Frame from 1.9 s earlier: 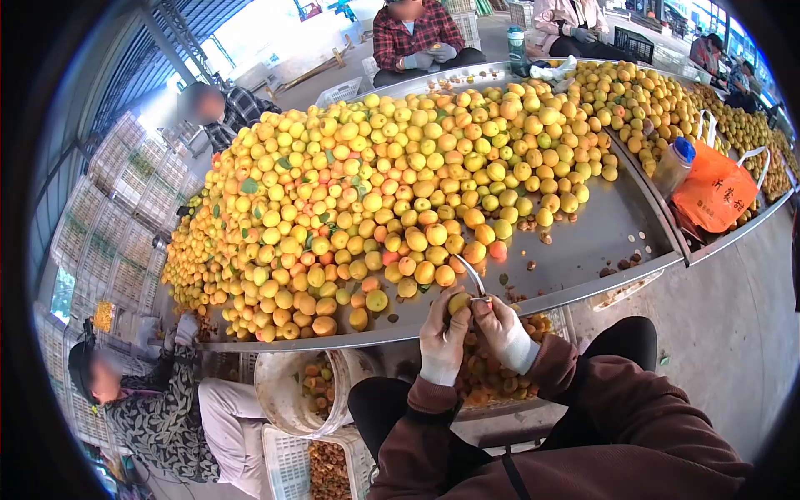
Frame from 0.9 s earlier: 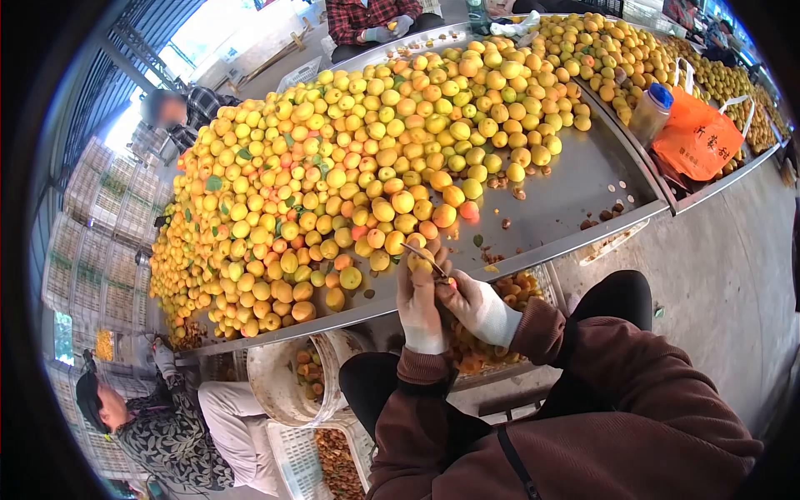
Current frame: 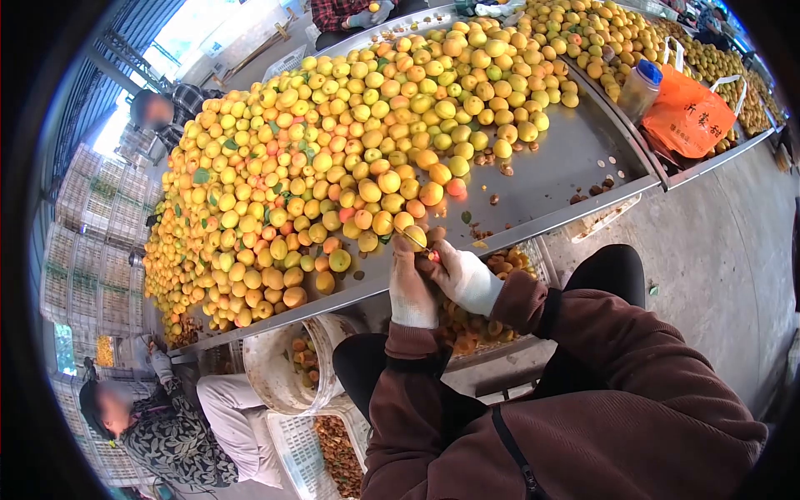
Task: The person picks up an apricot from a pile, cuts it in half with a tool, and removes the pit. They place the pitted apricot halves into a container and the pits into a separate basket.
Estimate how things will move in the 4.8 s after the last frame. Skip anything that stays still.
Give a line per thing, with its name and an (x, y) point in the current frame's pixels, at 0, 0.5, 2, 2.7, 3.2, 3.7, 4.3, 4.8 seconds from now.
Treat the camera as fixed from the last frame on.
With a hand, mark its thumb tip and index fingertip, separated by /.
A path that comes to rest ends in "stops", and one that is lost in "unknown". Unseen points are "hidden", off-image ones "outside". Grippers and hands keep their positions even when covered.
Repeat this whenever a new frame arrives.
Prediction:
curved knife with red handle: (428, 251) (426, 252) (419, 254) (428, 215) (441, 219) (453, 207) (443, 223) (491, 171)
yellow apricot: (412, 237) (412, 238) (402, 241) (416, 245) (427, 252) (437, 258) (437, 262) (448, 255)
left hand: (394, 240)/(420, 227) (399, 235)/(402, 222) (383, 245)/(410, 235) (392, 244)/(406, 228) (428, 244)/(432, 238) (421, 254)/(435, 250) (419, 253)/(432, 241) (431, 250)/(446, 239)
right hand: (423, 264)/(432, 251) (425, 268)/(432, 254) (423, 267)/(432, 251) (423, 235)/(434, 229) (436, 232)/(442, 233) (443, 222)/(438, 226) (430, 240)/(432, 244) (461, 183)/(460, 195)

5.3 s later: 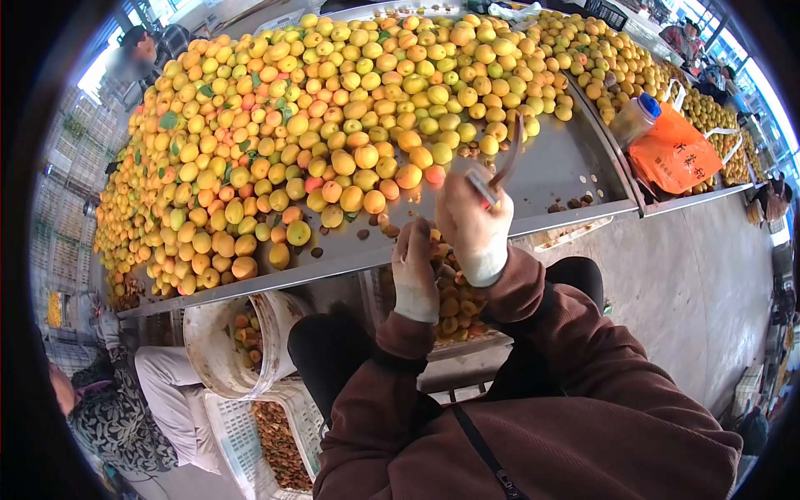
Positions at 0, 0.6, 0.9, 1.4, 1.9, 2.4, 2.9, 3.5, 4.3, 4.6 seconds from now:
curved knife with red handle: (489, 187) (489, 160) (483, 166) (484, 156) (516, 162) (522, 162) (499, 176) (463, 186) (427, 192) (427, 198)
yellow apricot: (429, 245) (431, 246) (431, 244) (424, 247) (228, 281) hidden hidden hidden hidden hidden
orange apricot: (374, 201) (374, 201) (374, 201) (374, 201) (374, 201) (374, 201) (383, 203) (428, 208) (401, 206) (402, 209)
left hand: (424, 232)/(434, 228) (435, 243)/(430, 226) (425, 233)/(431, 227) (425, 231)/(433, 222) (217, 281)/(209, 267) (358, 275)/(353, 254) (391, 211)/(376, 191) (417, 198)/(421, 203) (389, 197)/(400, 189) (396, 201)/(406, 189)
right hand: (442, 188)/(446, 195) (464, 157)/(473, 185) (463, 162)/(471, 188) (457, 151)/(466, 186) (490, 154)/(498, 179) (502, 157)/(507, 184) (493, 176)/(480, 194) (452, 197)/(446, 193) (430, 197)/(411, 207) (422, 203)/(406, 205)

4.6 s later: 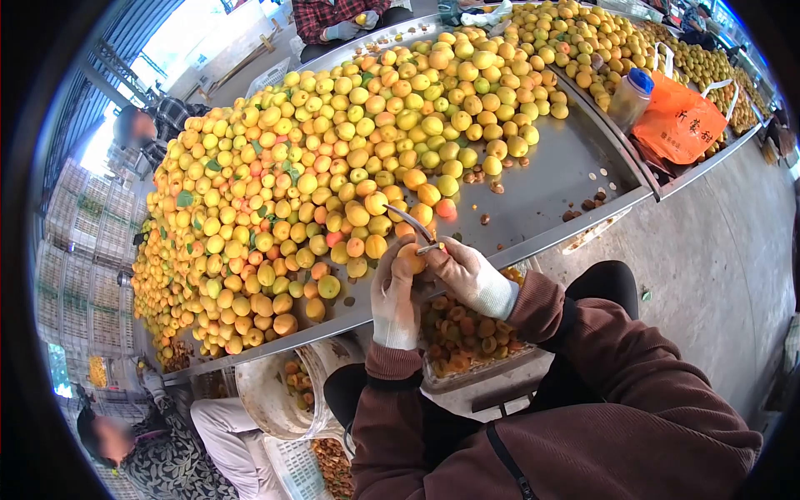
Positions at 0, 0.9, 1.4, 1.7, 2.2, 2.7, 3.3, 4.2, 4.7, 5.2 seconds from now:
curved knife with red handle: (432, 244) (417, 252) (417, 264) (416, 263) (414, 263) (411, 262) (421, 249) (412, 286) (430, 226) (421, 255)
orange apricot: (411, 259) (387, 251) (394, 251) (398, 250) (396, 253) (387, 248) (387, 262) (413, 267) (427, 270) (423, 271)
left hand: (400, 257)/(412, 240) (380, 252)/(379, 234) (382, 254)/(385, 231) (377, 252)/(408, 239) (372, 251)/(396, 243) (370, 252)/(388, 235) (354, 258)/(398, 246) (412, 274)/(434, 268) (415, 263)/(422, 259) (403, 262)/(422, 259)
right hand: (427, 252)/(416, 253) (414, 265)/(419, 257) (409, 275)/(413, 265) (411, 278)/(422, 263) (407, 278)/(414, 263) (409, 277)/(410, 255) (415, 263)/(426, 251) (415, 286)/(422, 273) (427, 240)/(426, 239) (411, 271)/(424, 249)

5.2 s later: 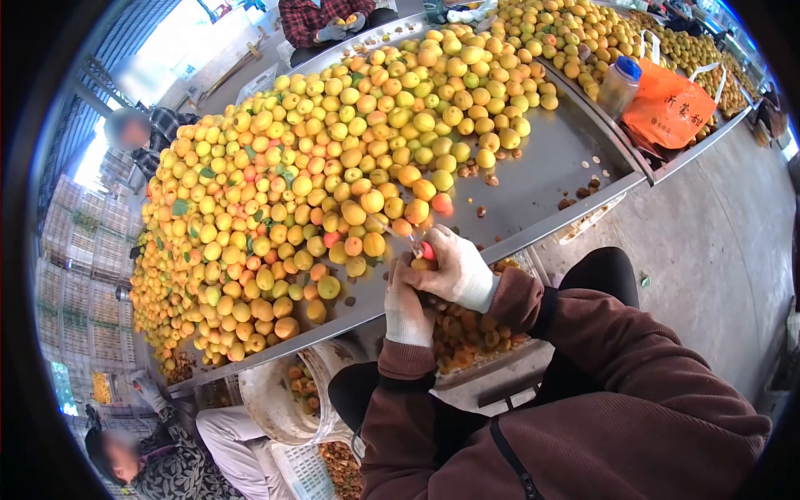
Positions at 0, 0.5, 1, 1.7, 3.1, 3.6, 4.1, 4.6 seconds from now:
curved knife with red handle: (420, 247) (456, 199) (450, 219) (483, 183) (487, 156) (449, 226) (465, 248) (448, 269)
orange apricot: (422, 265) (429, 270) (432, 257) (433, 257) (442, 259) (428, 260) (435, 286) hidden
left hand: (403, 257)/(421, 253) (418, 259)/(425, 250) (437, 266)/(426, 241) (420, 259)/(422, 242) (433, 243)/(437, 231) (402, 243)/(407, 237) (423, 260)/(416, 238) (385, 240)/(370, 235)
right hand: (411, 264)/(423, 242) (445, 211)/(439, 223) (439, 226)/(432, 231) (465, 195)/(467, 213) (466, 165)/(465, 188) (435, 238)/(440, 225) (458, 264)/(460, 256) (446, 279)/(447, 267)

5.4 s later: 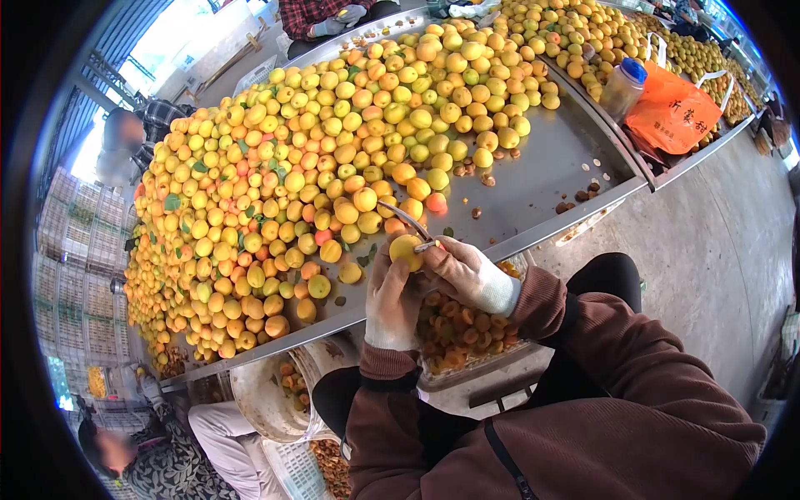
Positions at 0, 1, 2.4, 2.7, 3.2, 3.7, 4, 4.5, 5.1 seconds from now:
curved knife with red handle: (428, 242) (434, 234) (420, 253) (420, 250) (424, 253) (421, 263) (438, 213) (444, 227) (500, 179)
golden yellow apricot: (406, 252) (390, 247) (395, 232) (395, 233) (405, 237) (381, 247) (403, 257) (439, 272) (450, 267)
left hand: (393, 258)/(409, 235) (387, 254)/(380, 231) (382, 238)/(394, 220) (404, 242)/(396, 224) (390, 239)/(406, 223) (355, 247)/(392, 227) (420, 242)/(432, 226) (411, 251)/(436, 251) (426, 248)/(454, 253)
right hand: (427, 250)/(420, 262) (432, 246)/(437, 241) (419, 266)/(425, 257) (417, 267)/(423, 261) (420, 267)/(429, 256) (423, 271)/(435, 253) (434, 231)/(441, 225) (439, 234)/(439, 229) (477, 187)/(476, 209)

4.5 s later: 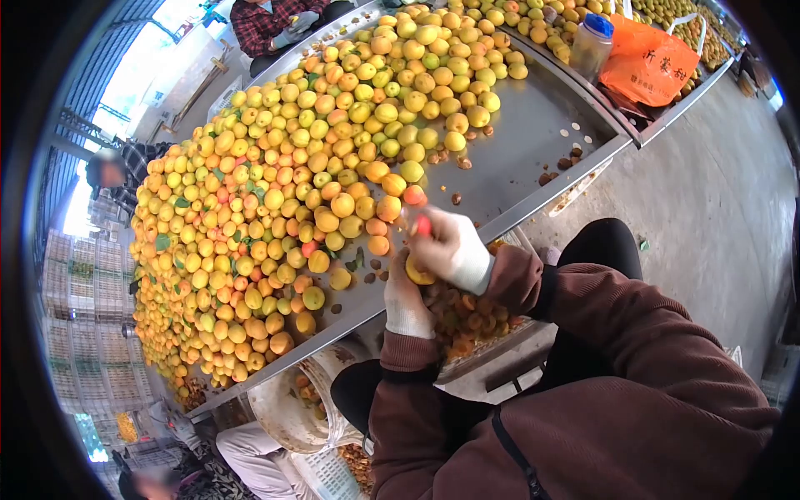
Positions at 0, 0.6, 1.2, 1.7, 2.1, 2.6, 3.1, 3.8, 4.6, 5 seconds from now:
curved knife with red handle: (418, 222) (461, 165) (449, 176) (410, 231) (392, 259) (446, 164) (418, 213) (404, 248) stops
golden yellow apricot: (420, 269) (430, 262) (438, 268) (448, 273) (456, 277) (466, 282) hidden hidden hidden hidden
left hand: (390, 252)/(416, 246) (402, 247)/(433, 247) (420, 247)/(430, 232) (413, 241)/(432, 233) (383, 249)/(404, 238) (429, 260)/(412, 251) (381, 242)/(372, 228) (377, 247)/(370, 232) (375, 241)/(381, 233) (366, 242)/(372, 225)
right hand: (412, 231)/(414, 225) (437, 178)/(441, 201) (414, 187)/(422, 207) (383, 224)/(387, 228) (395, 271)/(389, 245) (432, 182)/(439, 173) (416, 225)/(409, 225) (405, 262)/(407, 254) (408, 267)/(404, 239) (408, 268)/(404, 240)

